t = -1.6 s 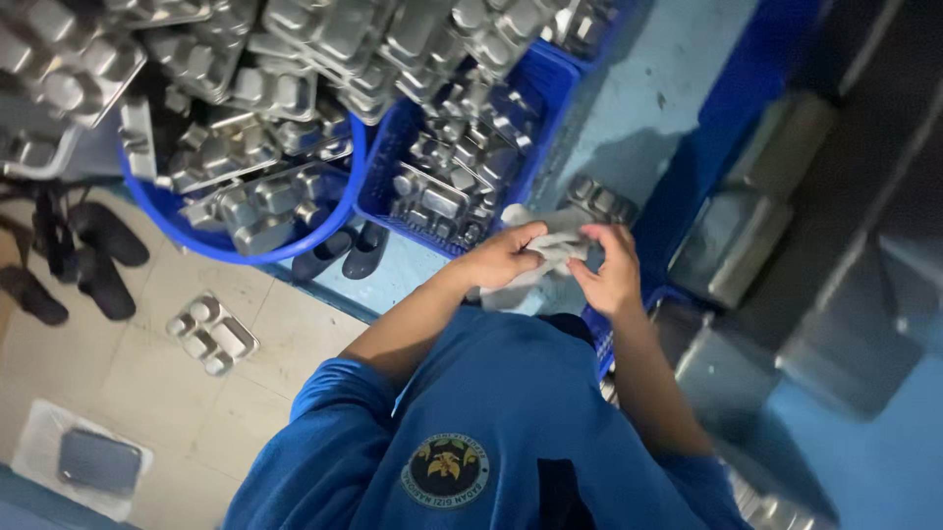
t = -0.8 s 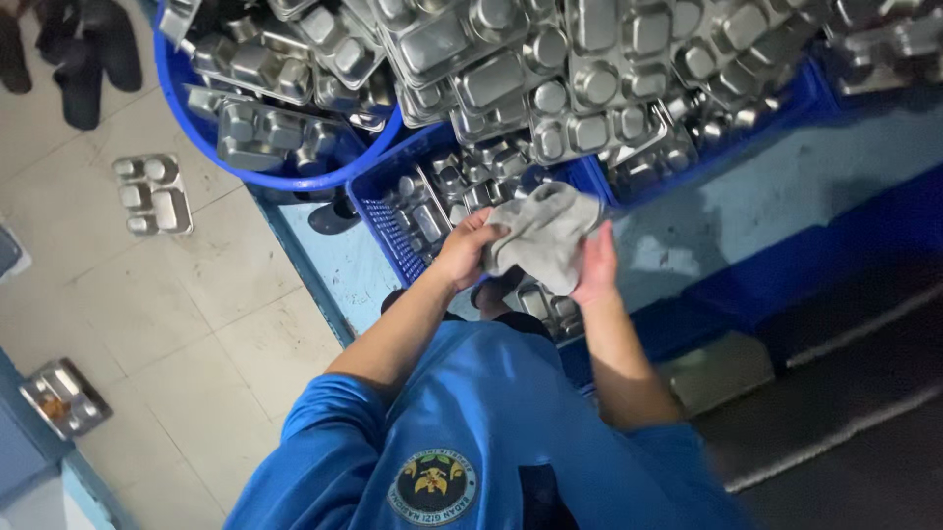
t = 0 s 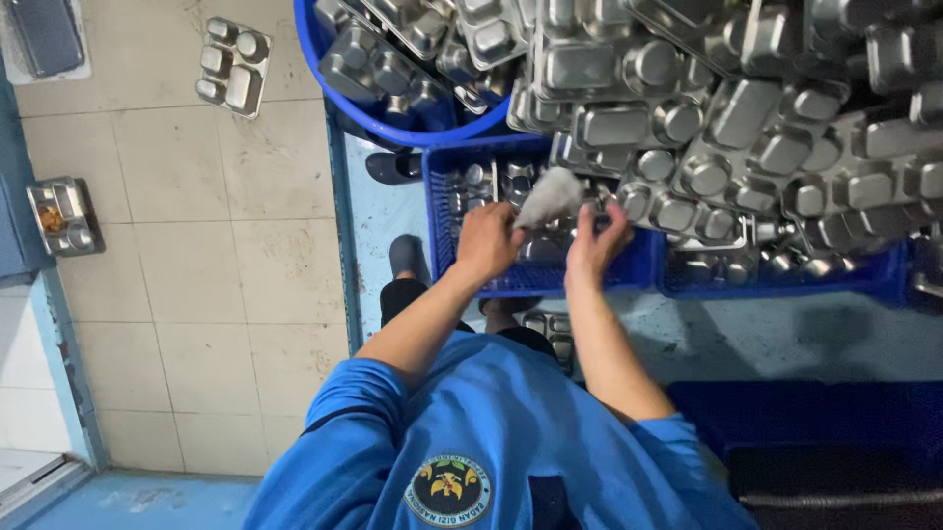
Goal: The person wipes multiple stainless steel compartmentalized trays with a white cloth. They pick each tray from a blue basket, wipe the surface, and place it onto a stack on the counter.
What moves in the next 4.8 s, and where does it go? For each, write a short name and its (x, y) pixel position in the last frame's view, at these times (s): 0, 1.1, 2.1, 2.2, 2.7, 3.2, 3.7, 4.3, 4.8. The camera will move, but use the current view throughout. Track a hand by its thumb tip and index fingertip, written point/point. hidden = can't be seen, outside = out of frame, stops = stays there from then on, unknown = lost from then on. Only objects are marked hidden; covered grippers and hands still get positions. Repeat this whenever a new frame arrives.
white cloth: (550, 199) (526, 237) (721, 398) (619, 386) (653, 409) (656, 398) (747, 459) outside (514, 471)
steel compartment tray: (380, 78) (484, 157) (607, 277) (639, 259) (641, 284) (622, 287) (622, 318) (646, 326) (630, 379)
left hand: (522, 233)/(514, 223) (483, 142)/(471, 140) (527, 322)/(543, 326) (526, 318)/(548, 321) (526, 328)/(557, 327) (520, 323)/(548, 324) (529, 325)/(554, 333) (513, 344)/(550, 340) (546, 423)/(543, 415)
right hand: (584, 213)/(608, 208) (538, 262)/(530, 242) (653, 394)/(707, 386) (536, 389)/(582, 367) (575, 402)/(633, 391) (565, 398)/(610, 383) (698, 418)/(754, 410) outside (555, 480)/(554, 434)

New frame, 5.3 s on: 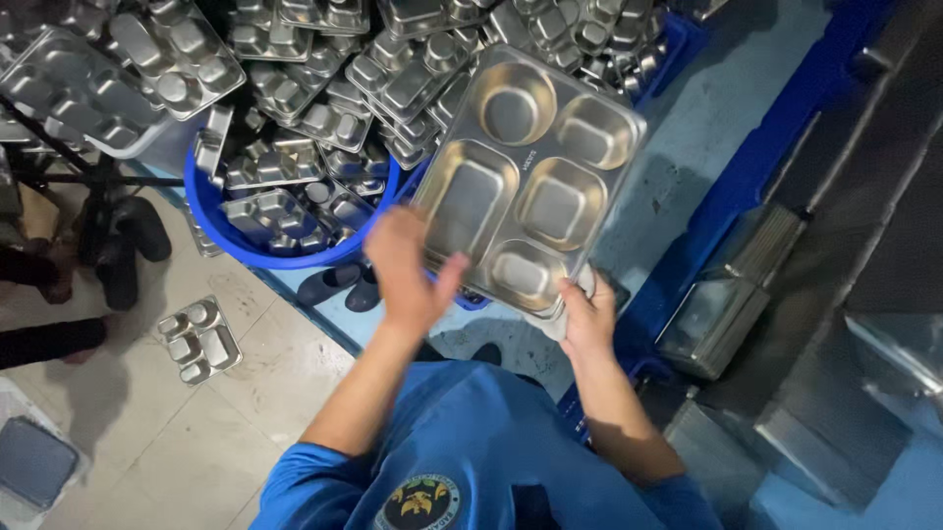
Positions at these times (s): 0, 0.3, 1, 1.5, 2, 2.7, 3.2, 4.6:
white cloth: (567, 306) (595, 307) (676, 326) (671, 513) outside (629, 404) (423, 324) (330, 232)
steel compartment tray: (528, 180) (515, 211) (575, 274) (689, 409) outside outside hidden hidden
left hand: (470, 263)/(436, 222) (440, 251)/(448, 209) (499, 280)/(528, 238) (612, 323)/(610, 317) (689, 467)/(702, 463) (627, 395)/(659, 357) (413, 320)/(405, 304) (299, 235)/(290, 232)
right hand: (559, 281)/(563, 258) (579, 292)/(589, 271) (683, 311)/(697, 293) (667, 487)/(668, 491) outside (639, 412)/(645, 396) (427, 313)/(417, 291) (329, 222)/(327, 223)

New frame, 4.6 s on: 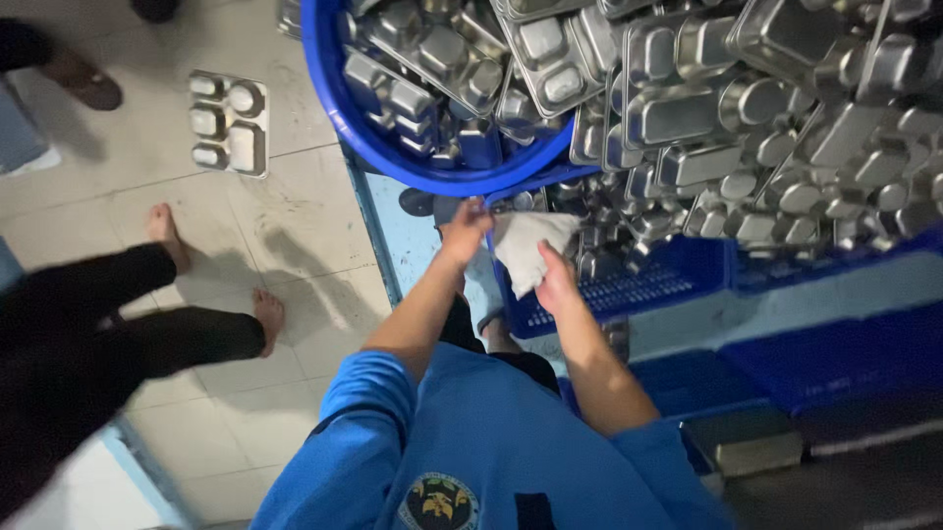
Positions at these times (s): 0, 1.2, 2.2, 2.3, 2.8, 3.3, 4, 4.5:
white cloth: (530, 246) (547, 170) (648, 438) (671, 453) (647, 497) (655, 448) (541, 486) (620, 450)
steel compartment tray: hidden outside (598, 366) (611, 376) (616, 397) (563, 438) (556, 399) (612, 421)
left hand: (497, 219)/(485, 197) (493, 53)/(487, 24) (485, 384)/(499, 358) (510, 408)/(526, 377) (513, 455)/(525, 414) (484, 492)/(485, 445) (469, 472)/(472, 420) (495, 490)/(512, 432)
right hand: (541, 241)/(533, 229) (562, 169)/(554, 163) (631, 420)/(631, 390) (647, 450)/(652, 416) (676, 470)/(672, 436) (621, 476)/(623, 436) (578, 478)/(550, 451) (656, 462)/(663, 432)

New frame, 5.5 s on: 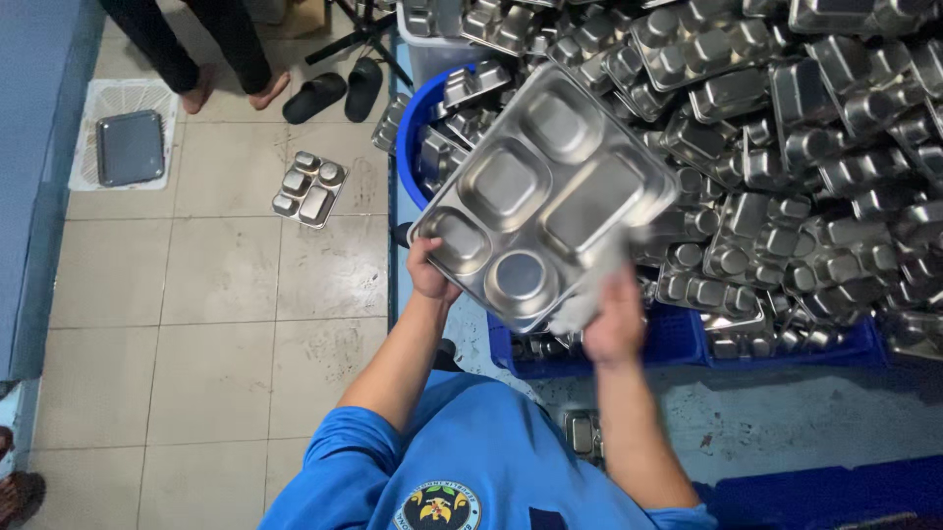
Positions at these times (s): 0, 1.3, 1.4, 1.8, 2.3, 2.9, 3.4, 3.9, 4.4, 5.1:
white cloth: (597, 283) (643, 228) (637, 223) (588, 265) (610, 344) outside outside outside outside (506, 263)
steel compartment tray: (542, 199) (535, 257) (531, 260) (515, 231) (598, 238) (729, 523) outside outside outside outside
left hand: (433, 240)/(450, 213) (445, 281)/(470, 248) (443, 287)/(470, 255) (429, 273)/(438, 235) (498, 271)/(518, 238) (675, 453)/(686, 445) outside outside outside (502, 245)/(505, 245)
right hand: (617, 281)/(617, 247) (611, 256)/(662, 221) (603, 240)/(651, 206) (590, 256)/(606, 248) (619, 327)/(648, 311) outside outside outside outside (514, 283)/(514, 278)

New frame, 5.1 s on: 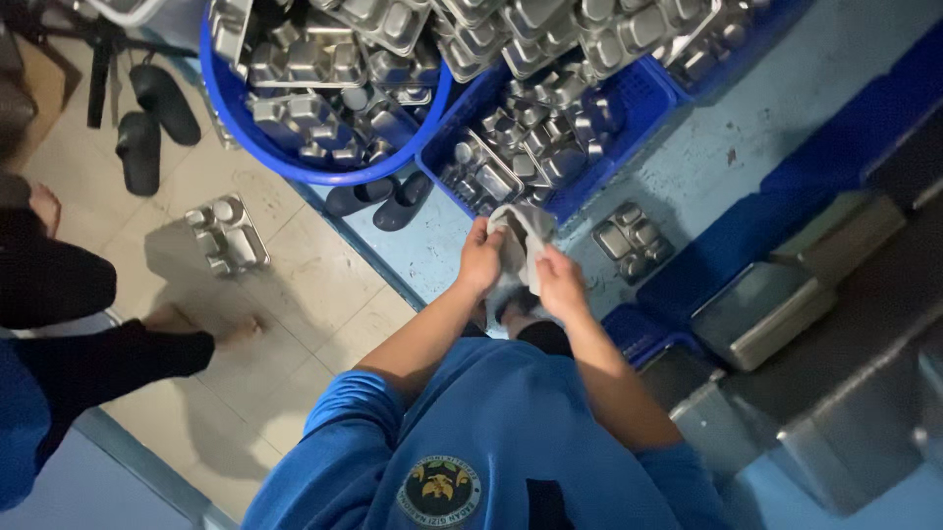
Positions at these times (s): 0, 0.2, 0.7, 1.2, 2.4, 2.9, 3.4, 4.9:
white cloth: (519, 243) (500, 199) (465, 143) (439, 134) (497, 79) (826, 302) outside outside
steel compartment tray: (302, 125) (302, 125) (302, 125) (302, 125) (504, 59) (725, 261) (872, 503) outside
left hand: (504, 229)/(507, 225) (500, 207)/(491, 198) (489, 170)/(487, 150) (373, 68)/(344, 45) (452, 95)/(465, 104) (642, 237)/(649, 249) (792, 398)/(808, 415) outside
right hand: (538, 259)/(534, 251) (506, 243)/(505, 231) (496, 138)/(480, 139) (459, 133)/(446, 130) (468, 118)/(482, 74) (770, 289)/(807, 293) outside outside

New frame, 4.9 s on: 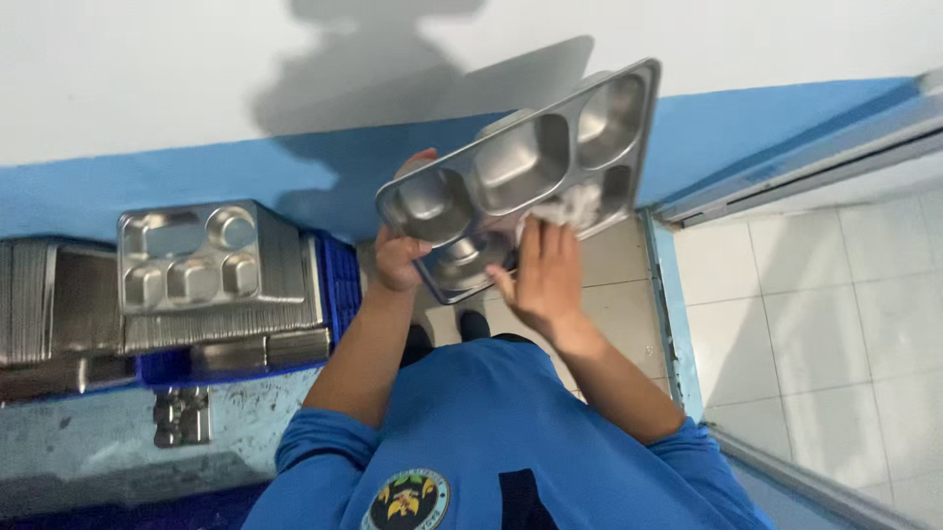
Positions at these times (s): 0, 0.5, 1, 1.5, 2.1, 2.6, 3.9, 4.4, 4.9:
white cloth: (563, 209) (546, 169) (489, 197) (452, 247) (482, 249) (465, 264) (406, 348) outside outside
steel compartment tray: (519, 177) (492, 204) (494, 211) (484, 213) (430, 203) (331, 182) (281, 274) (281, 274) hidden
left hand: (415, 248)/(427, 208) (406, 257)/(417, 201) (424, 258)/(429, 189) (397, 226)/(410, 195) (362, 249)/(366, 183) (323, 283)/(326, 258) (387, 379)/(371, 367) (463, 525)/(448, 529) outside
right hand: (488, 266)/(529, 216) (511, 204)/(561, 142) (466, 247)/(488, 181) (462, 274)/(455, 242) (487, 244)/(481, 207) (466, 229)/(461, 218) (408, 324)/(382, 338) (423, 476)/(420, 478) outside

